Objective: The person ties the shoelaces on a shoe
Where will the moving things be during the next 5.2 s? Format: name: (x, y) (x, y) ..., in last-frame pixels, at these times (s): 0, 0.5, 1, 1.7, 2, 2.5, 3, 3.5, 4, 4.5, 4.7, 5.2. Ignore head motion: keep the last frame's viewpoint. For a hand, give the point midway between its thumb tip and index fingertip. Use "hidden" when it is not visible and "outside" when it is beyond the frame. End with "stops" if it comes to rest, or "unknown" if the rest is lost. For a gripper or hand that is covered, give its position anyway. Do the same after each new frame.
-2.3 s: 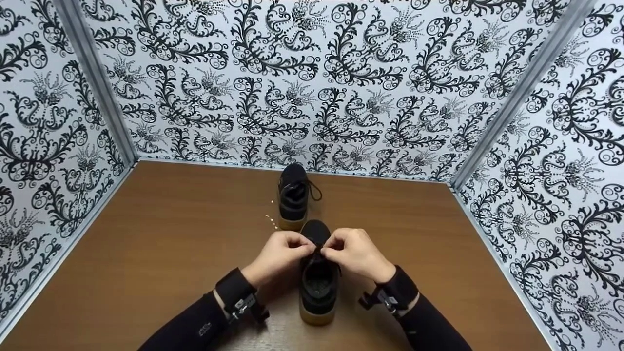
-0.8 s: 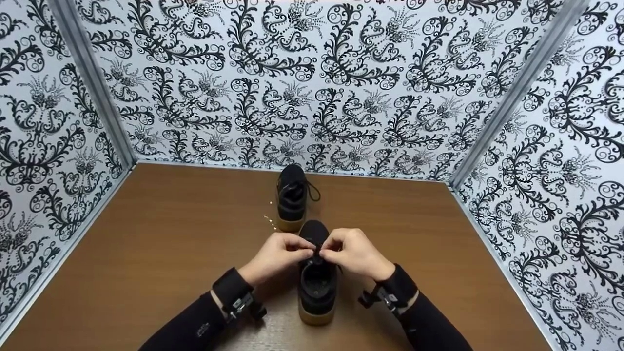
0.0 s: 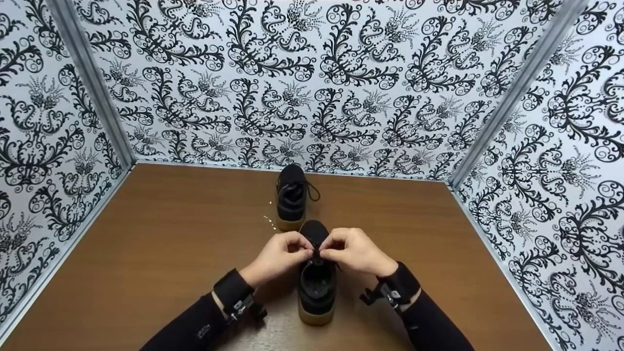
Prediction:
right hand: (321, 256) (325, 255) (325, 259) (320, 265) (328, 258) (333, 256) stops

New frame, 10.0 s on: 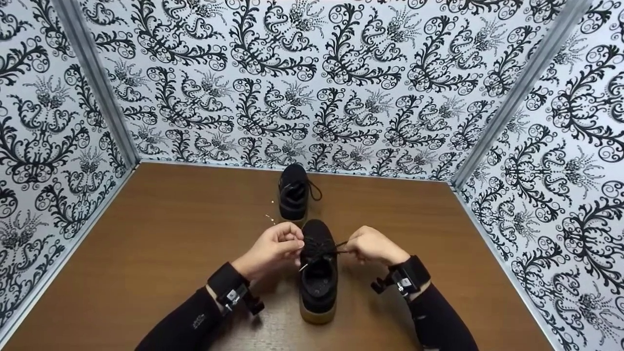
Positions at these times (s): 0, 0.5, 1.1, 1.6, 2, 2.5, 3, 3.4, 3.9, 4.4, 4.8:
black sneaker with tan sole: (319, 273) (319, 273) (319, 273) (319, 273) (319, 273) (318, 272) (319, 272) (321, 272) (327, 263) (337, 229) (339, 209)
black shoelace: (321, 252) (321, 251) (321, 251) (320, 252) (320, 252) (320, 252) (320, 252) (322, 251) (328, 244) (338, 212) (340, 193)
left hand: (304, 246) (300, 245) (299, 243) (304, 243) (306, 264) (308, 276) (307, 275) (309, 274) (315, 261) (331, 228) (337, 207)
right hand: (352, 256) (351, 257) (353, 256) (352, 266) (342, 275) (339, 280) (338, 281) (346, 279) (351, 263) (359, 231) (360, 209)

